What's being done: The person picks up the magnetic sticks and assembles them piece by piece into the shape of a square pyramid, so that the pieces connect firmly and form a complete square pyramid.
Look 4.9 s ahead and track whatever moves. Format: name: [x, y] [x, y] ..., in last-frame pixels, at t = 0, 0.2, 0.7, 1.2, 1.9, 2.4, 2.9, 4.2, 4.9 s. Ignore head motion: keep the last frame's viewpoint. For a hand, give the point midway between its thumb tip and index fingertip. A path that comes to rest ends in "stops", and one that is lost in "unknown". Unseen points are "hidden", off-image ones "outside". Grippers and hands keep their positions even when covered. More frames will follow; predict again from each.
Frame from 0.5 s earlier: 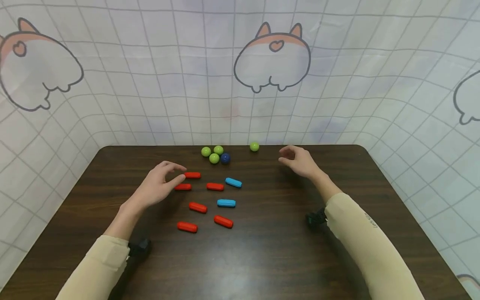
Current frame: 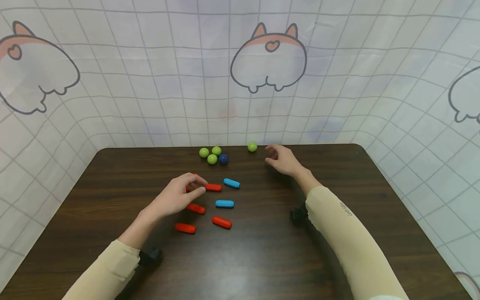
green magnetic ball: [252, 147] [252, 147] [252, 147] [255, 150] [256, 157] [257, 165] [257, 173] [259, 182] [257, 190]
light blue magnetic stick: [225, 203] [225, 203] [225, 203] [225, 203] [225, 203] [225, 203] [226, 203] [232, 199] [235, 198]
left hand: [206, 186] [212, 191] [217, 196] [221, 199] [223, 201] [224, 202] [224, 201] [230, 198] [232, 197]
right hand: [265, 153] [259, 151] [254, 147] [255, 150] [256, 156] [255, 164] [256, 172] [258, 181] [254, 188]

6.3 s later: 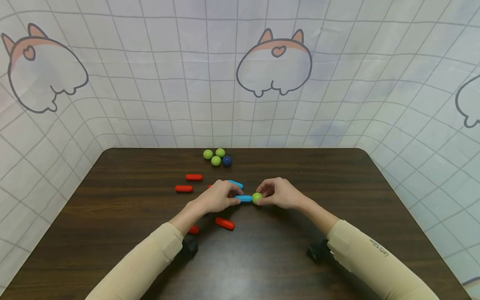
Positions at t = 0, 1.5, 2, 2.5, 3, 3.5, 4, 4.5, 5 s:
green magnetic ball: [216, 161] [216, 161] [216, 161] [216, 161] [218, 172] [218, 173] [217, 171] [222, 181] [227, 194]
left hand: [242, 197] [216, 165] [214, 162] [216, 161] [219, 167] [220, 170] [220, 169] [225, 180] [229, 191]

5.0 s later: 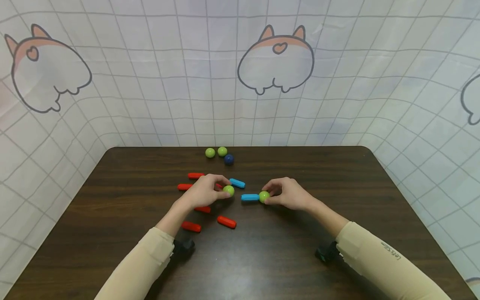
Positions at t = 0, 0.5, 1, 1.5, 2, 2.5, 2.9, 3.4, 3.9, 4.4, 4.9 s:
green magnetic ball: [264, 197] [262, 197] [261, 198] [262, 199] [265, 202] [267, 205] [274, 212] [275, 215] [276, 218] [271, 222] [266, 225]
light blue magnetic stick: [250, 197] [248, 197] [247, 199] [248, 200] [249, 200] [252, 203] [259, 205] [262, 205] [264, 206] [264, 209] [262, 211]
green magnetic ball: [229, 191] [232, 199] [232, 201] [233, 201] [235, 201] [237, 200] [246, 199] [250, 196] [254, 196] stops
red magnetic stick: [227, 222] [227, 222] [227, 222] [227, 222] [227, 222] [227, 222] [227, 222] [227, 222] [229, 220] [233, 213] [236, 205]
left hand: [231, 189] [233, 195] [235, 197] [235, 198] [236, 197] [234, 197] [230, 207] [229, 219] [231, 219] [235, 211] [239, 204]
right hand: [262, 196] [261, 196] [259, 196] [257, 192] [246, 195] [249, 197] [255, 196] [254, 195] [255, 194] [257, 196] [257, 197]

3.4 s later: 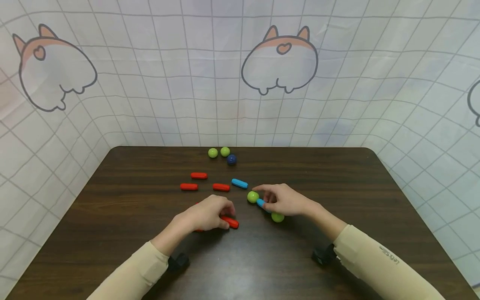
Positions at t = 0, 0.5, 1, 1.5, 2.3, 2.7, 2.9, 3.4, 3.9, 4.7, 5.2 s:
green magnetic ball: [277, 216] [278, 219] [274, 223] [269, 226] stops
red magnetic stick: [229, 222] [231, 220] [235, 214] [239, 206] [245, 199] stops
left hand: [231, 219] [233, 219] [237, 212] [241, 205] [248, 198] [248, 197] [248, 196] [248, 197] [244, 194] [217, 160] [212, 155]

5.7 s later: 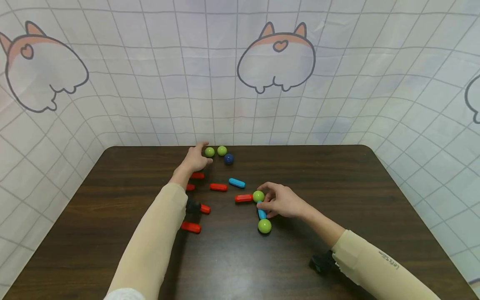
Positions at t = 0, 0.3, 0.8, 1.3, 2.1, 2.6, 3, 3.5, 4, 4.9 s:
green magnetic ball: [209, 152] [210, 156] [210, 162] [213, 162] [220, 180] [225, 198] [227, 201] [229, 202] [233, 201] [234, 202]
left hand: [210, 151] [211, 155] [212, 159] [216, 161] [224, 178] [227, 196] [229, 200] [232, 201] [235, 199] [224, 195]

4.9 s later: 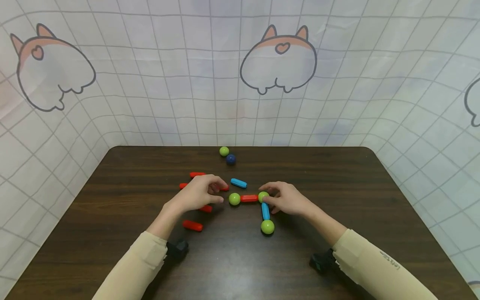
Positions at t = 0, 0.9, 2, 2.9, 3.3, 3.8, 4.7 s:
green magnetic ball: [268, 227] [267, 228] [270, 229] [267, 226] [248, 228] [243, 228] [233, 222]
light blue magnetic stick: [265, 212] [269, 213] [271, 214] [269, 211] [261, 219] [257, 220] [249, 221]
green magnetic ball: [263, 197] [270, 198] [273, 200] [270, 197] [273, 210] [271, 212] [265, 220]
red magnetic stick: [249, 198] [255, 197] [259, 197] [256, 195] [262, 198] [261, 200] [262, 206]
green magnetic ball: [235, 199] [240, 195] [244, 195] [242, 193] [252, 189] [253, 190] [259, 192]
red magnetic stick: [221, 187] [221, 187] [221, 187] [221, 188] [223, 190] [229, 192] [242, 195]
left hand: [225, 193] [227, 186] [225, 185] [225, 188] [227, 189] [233, 190] [247, 192]
right hand: [260, 193] [266, 195] [269, 196] [267, 194] [271, 202] [260, 191] [259, 195]

